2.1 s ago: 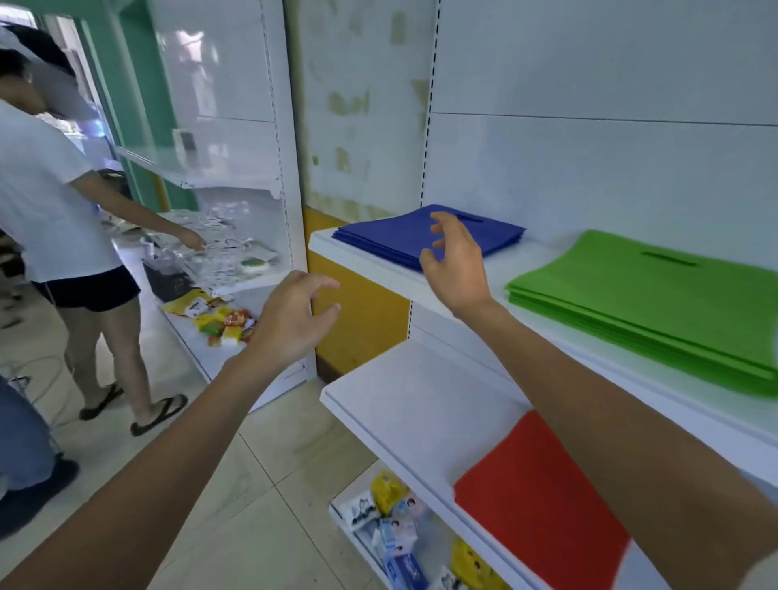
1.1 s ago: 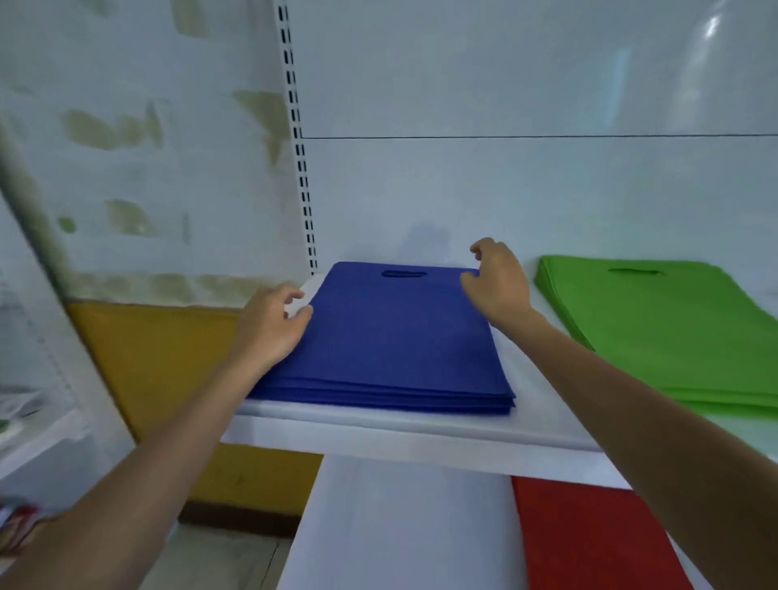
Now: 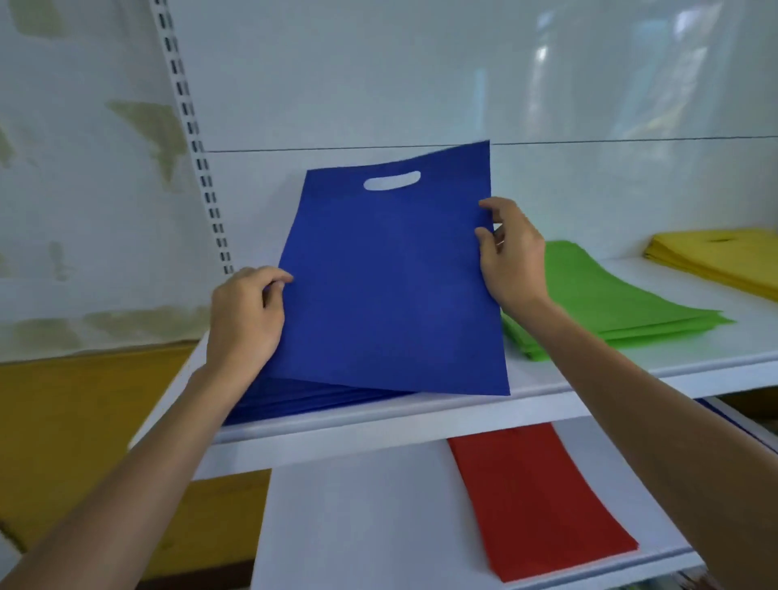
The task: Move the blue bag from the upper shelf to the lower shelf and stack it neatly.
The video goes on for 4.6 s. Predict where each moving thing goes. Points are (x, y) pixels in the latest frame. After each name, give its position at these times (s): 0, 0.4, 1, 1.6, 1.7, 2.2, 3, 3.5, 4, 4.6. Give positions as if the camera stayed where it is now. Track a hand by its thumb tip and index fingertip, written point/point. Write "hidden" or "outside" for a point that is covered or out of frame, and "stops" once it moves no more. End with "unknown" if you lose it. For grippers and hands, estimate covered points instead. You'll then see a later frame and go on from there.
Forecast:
blue fabric bag: (391, 280) outside outside outside outside (749, 444) (742, 446) stops
left hand: (273, 280)/(287, 274) (618, 315)/(623, 299) outside outside outside/(771, 467) (712, 470)/(692, 453) (702, 500)/(677, 480) outside (424, 497)/(392, 461) (250, 346)/(254, 327)
right hand: (485, 230)/(485, 202) outside outside outside outside (766, 435)/(750, 415) (725, 437)/(698, 420) (647, 513)/(606, 485) (439, 344)/(407, 317) (368, 257)/(359, 247)

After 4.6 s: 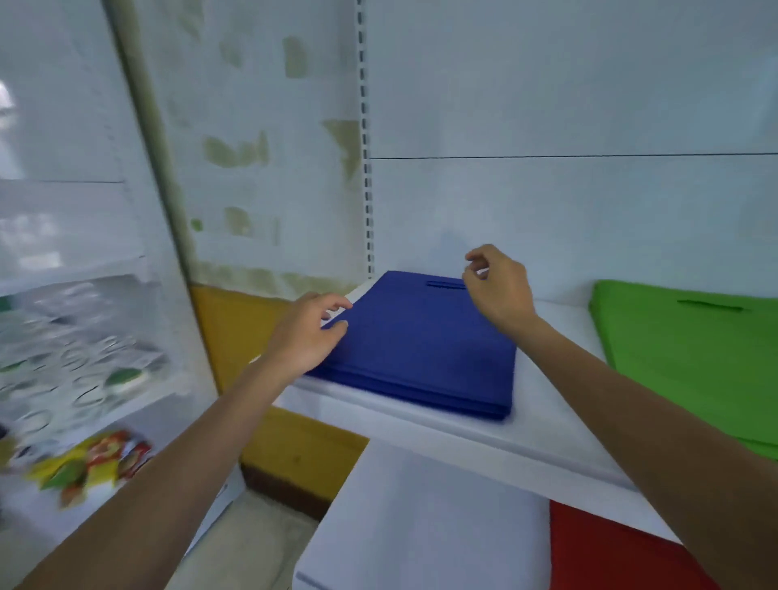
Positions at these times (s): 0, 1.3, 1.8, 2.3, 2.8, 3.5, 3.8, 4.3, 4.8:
blue fabric bag: (419, 335) (495, 285) hidden hidden outside outside outside outside outside
left hand: (343, 320)/(352, 305) (384, 277)/(389, 274) outside unknown
right hand: (470, 267)/(466, 255) (614, 243)/(609, 223) unknown

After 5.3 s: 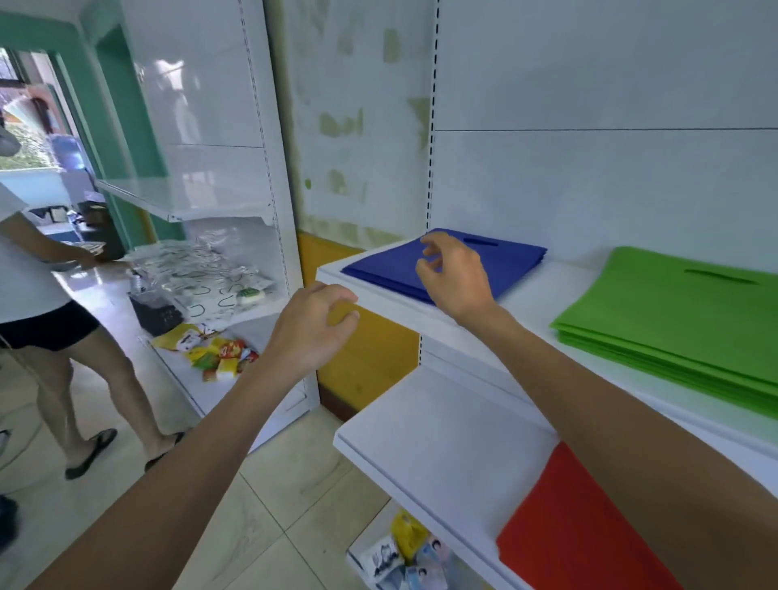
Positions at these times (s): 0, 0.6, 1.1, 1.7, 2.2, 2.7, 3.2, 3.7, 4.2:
blue fabric bag: (444, 265) (444, 265) (440, 266) (436, 242) (596, 248) hidden hidden outside outside
left hand: (354, 306)/(359, 295) (382, 246)/(385, 240) (400, 251)/(393, 251) (391, 227)/(393, 230) (508, 231)/(524, 213) outside outside outside outside
right hand: (423, 257)/(422, 237) (482, 219)/(489, 210) (516, 270)/(516, 277) (509, 236)/(519, 237) outside unknown

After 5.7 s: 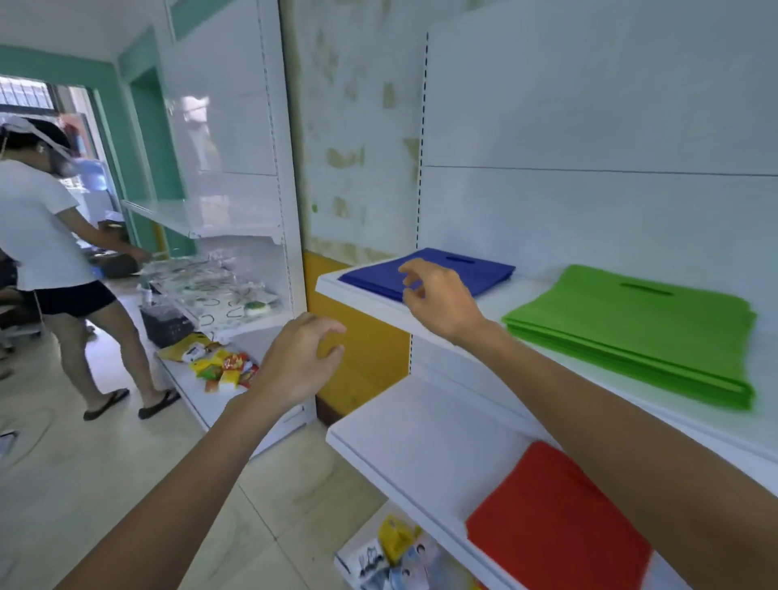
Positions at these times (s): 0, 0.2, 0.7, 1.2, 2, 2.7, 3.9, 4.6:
blue fabric bag: (428, 271) (428, 271) (428, 271) (443, 290) (460, 247) hidden outside outside
left hand: (339, 340)/(346, 325) (324, 300)/(331, 290) (367, 259)/(373, 254) (390, 263)/(389, 259) (393, 228)/(396, 226) outside outside outside
right hand: (409, 287)/(401, 266) (391, 253)/(386, 239) (466, 244)/(468, 237) (488, 280)/(498, 290) (513, 220)/(520, 208) unknown

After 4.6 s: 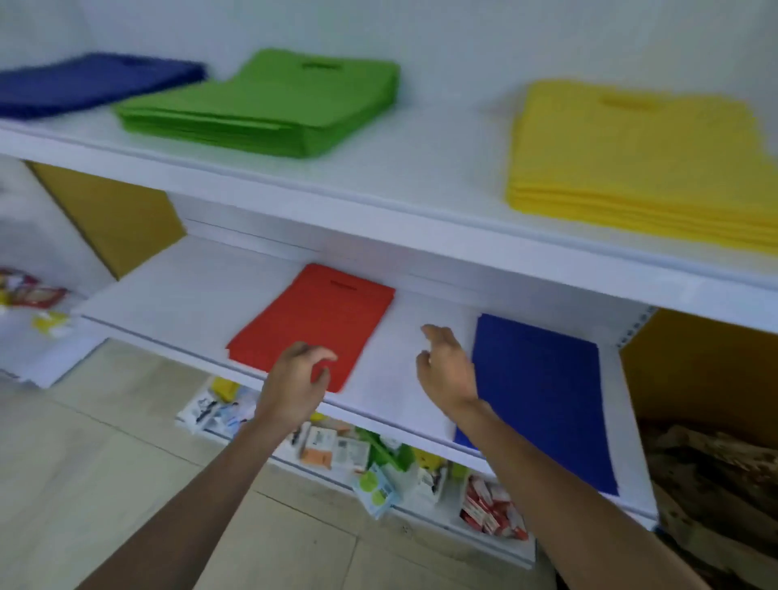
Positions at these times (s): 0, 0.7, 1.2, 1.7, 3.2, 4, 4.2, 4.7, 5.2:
blue fabric bag: (85, 80) (85, 80) (85, 80) (85, 80) (439, 374) (578, 558) (557, 476) (525, 403) (520, 370)
left hand: (320, 370)/(334, 359) outside outside (9, 74)/(16, 73) (263, 213)/(294, 184) (488, 447)/(507, 442) (474, 409)/(487, 402) (474, 399)/(473, 376) (443, 392)/(441, 372)
right hand: (429, 350)/(425, 323) outside outside (128, 51)/(145, 39) outside/(674, 526) outside (662, 499)/(687, 480) (592, 396)/(603, 381) (546, 375)/(549, 356)

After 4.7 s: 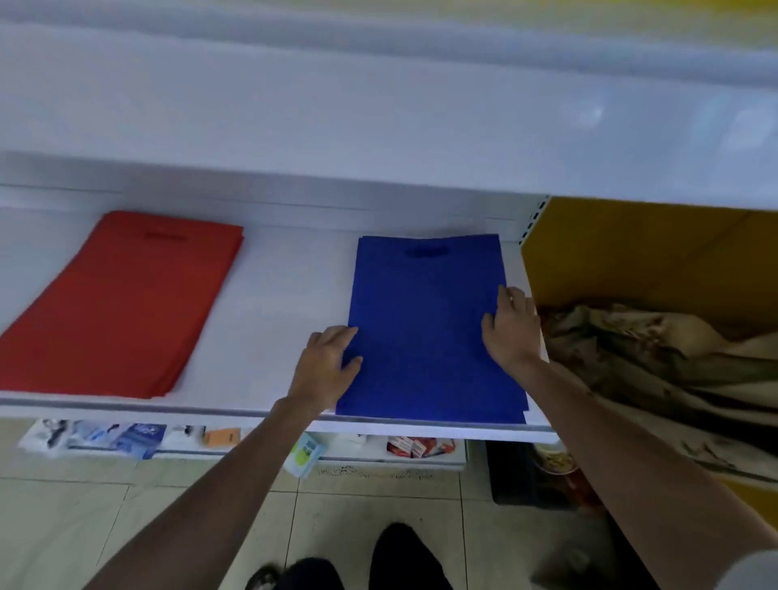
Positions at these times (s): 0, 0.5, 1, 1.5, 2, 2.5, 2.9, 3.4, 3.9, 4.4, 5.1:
blue fabric bag: (430, 328) (423, 291) stops
blue fabric bag: hidden hidden outside outside outside outside outside outside hidden hidden (440, 561)
left hand: (356, 354)/(353, 324) (305, 361)/(302, 334) outside unknown
right hand: (492, 313)/(504, 291) (434, 305)/(437, 279) outside unknown

